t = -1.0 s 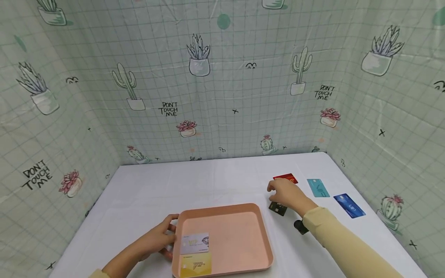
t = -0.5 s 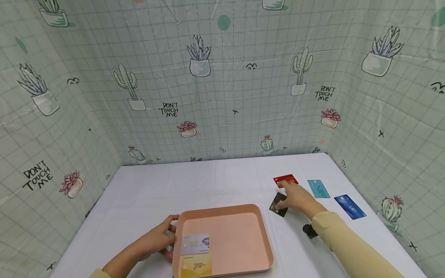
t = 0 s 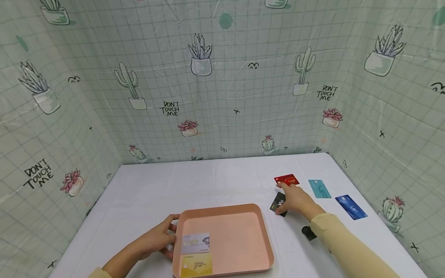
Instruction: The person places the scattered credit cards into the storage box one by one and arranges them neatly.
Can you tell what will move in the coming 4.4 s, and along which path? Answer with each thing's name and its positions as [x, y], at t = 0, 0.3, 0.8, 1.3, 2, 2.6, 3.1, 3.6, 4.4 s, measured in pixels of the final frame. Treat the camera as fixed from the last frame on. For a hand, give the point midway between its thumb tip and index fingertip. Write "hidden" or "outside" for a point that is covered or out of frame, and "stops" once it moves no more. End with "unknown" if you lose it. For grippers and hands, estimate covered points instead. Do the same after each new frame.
black VIP card: [280, 204] [280, 204] [278, 197] [275, 189] [269, 188] [261, 188] [256, 194] [246, 201] [235, 209]
right hand: [278, 198] [282, 199] [287, 189] [287, 184] [282, 184] [274, 185] [268, 190] [259, 195] [246, 202]

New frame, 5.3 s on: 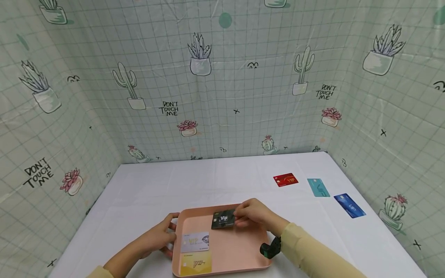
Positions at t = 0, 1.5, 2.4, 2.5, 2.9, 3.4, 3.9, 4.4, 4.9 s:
black VIP card: [224, 219] [200, 224] stops
right hand: [236, 212] [217, 215] [215, 215] [215, 214] [222, 206] [234, 199] [251, 189] [273, 188] [299, 190]

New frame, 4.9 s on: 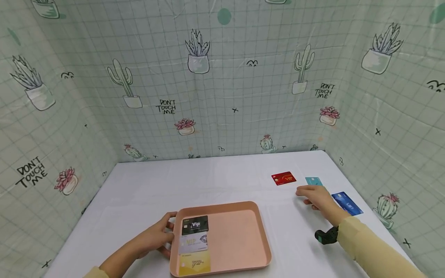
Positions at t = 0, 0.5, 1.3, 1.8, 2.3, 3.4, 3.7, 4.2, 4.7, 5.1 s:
dark blue VIP card: [348, 203] [347, 203] [346, 203] [345, 204] [340, 205] [307, 199] [297, 199] [277, 202] [259, 212] [249, 223]
right hand: [297, 189] [323, 190] [344, 201] [347, 203] [344, 201] [310, 190] [300, 190] [280, 192] [261, 201] [250, 211]

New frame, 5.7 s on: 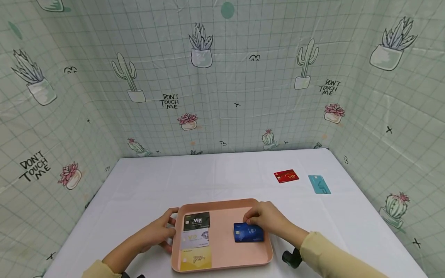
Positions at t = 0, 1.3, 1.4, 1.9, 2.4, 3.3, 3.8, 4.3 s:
dark blue VIP card: [249, 232] [251, 252] stops
right hand: [247, 220] [247, 238] [247, 237] [247, 233] [251, 222] [275, 195] [299, 186] [313, 187]

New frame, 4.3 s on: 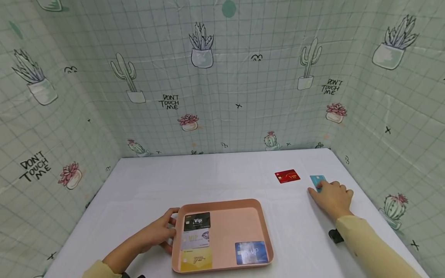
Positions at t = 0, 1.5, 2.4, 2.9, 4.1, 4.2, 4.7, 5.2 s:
teal VIP card: [318, 181] [311, 187] [292, 186] [273, 187] [241, 211] [240, 213] [239, 228] [241, 235]
right hand: [314, 188] [315, 192] [297, 192] [281, 192] [254, 218] [253, 220] [252, 233] [254, 236]

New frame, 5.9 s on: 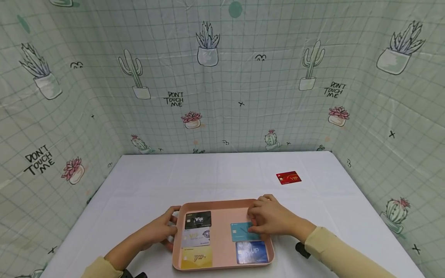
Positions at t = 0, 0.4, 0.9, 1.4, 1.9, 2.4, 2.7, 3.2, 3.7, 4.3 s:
red VIP card: [289, 178] [289, 178] [289, 178] [286, 178] [286, 180] [290, 186] [290, 189] [289, 190] [281, 190] [270, 189]
right hand: [251, 224] [257, 206] [277, 186] [292, 179] [292, 181] [295, 186] [295, 190] [294, 193] [286, 191] [275, 192]

